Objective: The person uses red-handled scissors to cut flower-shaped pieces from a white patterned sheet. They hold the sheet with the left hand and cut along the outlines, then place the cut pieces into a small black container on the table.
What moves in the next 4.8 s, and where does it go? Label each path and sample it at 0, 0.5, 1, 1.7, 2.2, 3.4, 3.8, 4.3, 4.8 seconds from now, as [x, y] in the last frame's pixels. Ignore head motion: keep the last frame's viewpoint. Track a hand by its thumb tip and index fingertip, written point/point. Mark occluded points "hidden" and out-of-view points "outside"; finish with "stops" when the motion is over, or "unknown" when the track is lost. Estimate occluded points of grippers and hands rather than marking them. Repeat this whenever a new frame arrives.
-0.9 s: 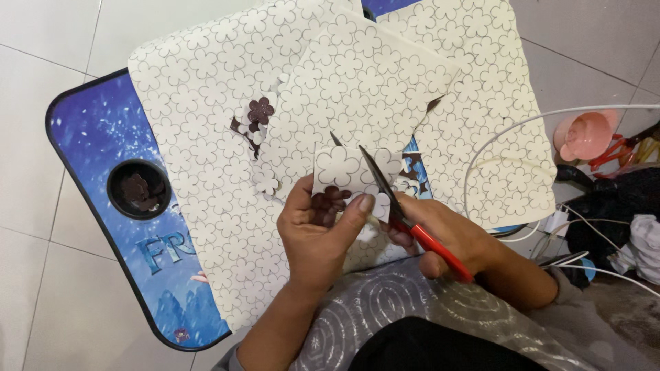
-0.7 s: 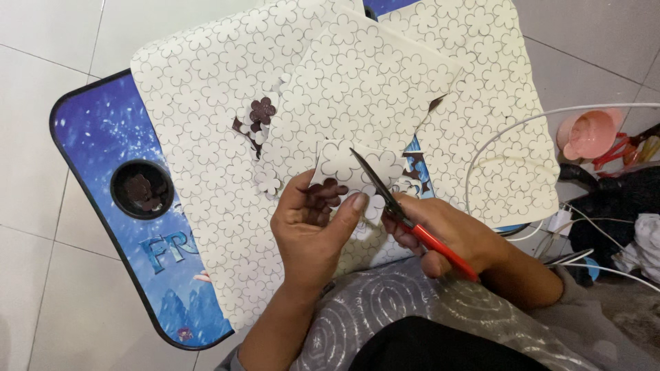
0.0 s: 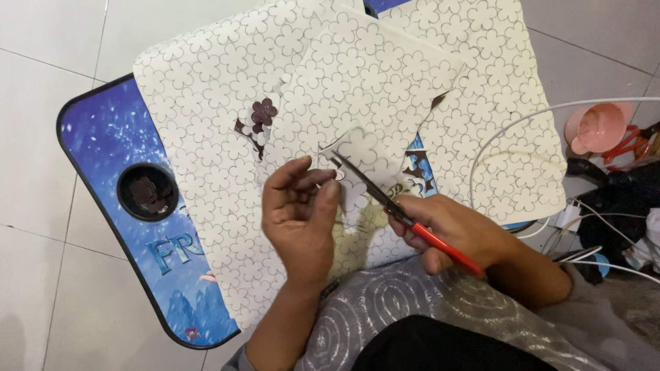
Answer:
red-handled scissors: [396, 211] [404, 208] [403, 210] [399, 213] [403, 208] [399, 207] [397, 204] [396, 208] [409, 207]
small piece of white flower-patterned sheet: [363, 167] [377, 167] [380, 171] [380, 181] [386, 181] [382, 180] [383, 161] [378, 158] [395, 167]
left hand: [337, 189]/[310, 164] [373, 195]/[343, 160] [362, 195]/[330, 160] [340, 188]/[306, 159] [361, 192]/[328, 157] [363, 198]/[335, 168] [378, 198]/[364, 189] [379, 195]/[372, 187] [383, 198]/[370, 179]
right hand: [437, 263]/[406, 236] [442, 261]/[383, 209] [445, 259]/[402, 231] [435, 262]/[411, 236] [440, 260]/[395, 222] [442, 254]/[388, 225] [447, 256]/[374, 221] [430, 260]/[377, 215] [450, 266]/[390, 217]

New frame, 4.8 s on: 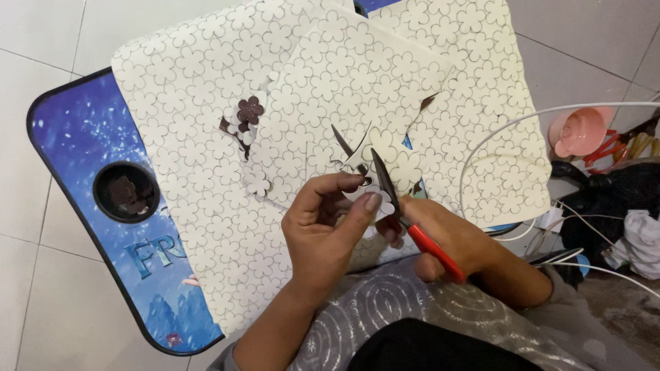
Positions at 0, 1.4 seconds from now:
left hand: [369, 202]/[356, 182] [367, 199]/[340, 161]
right hand: [435, 271]/[376, 219] [439, 272]/[371, 200]

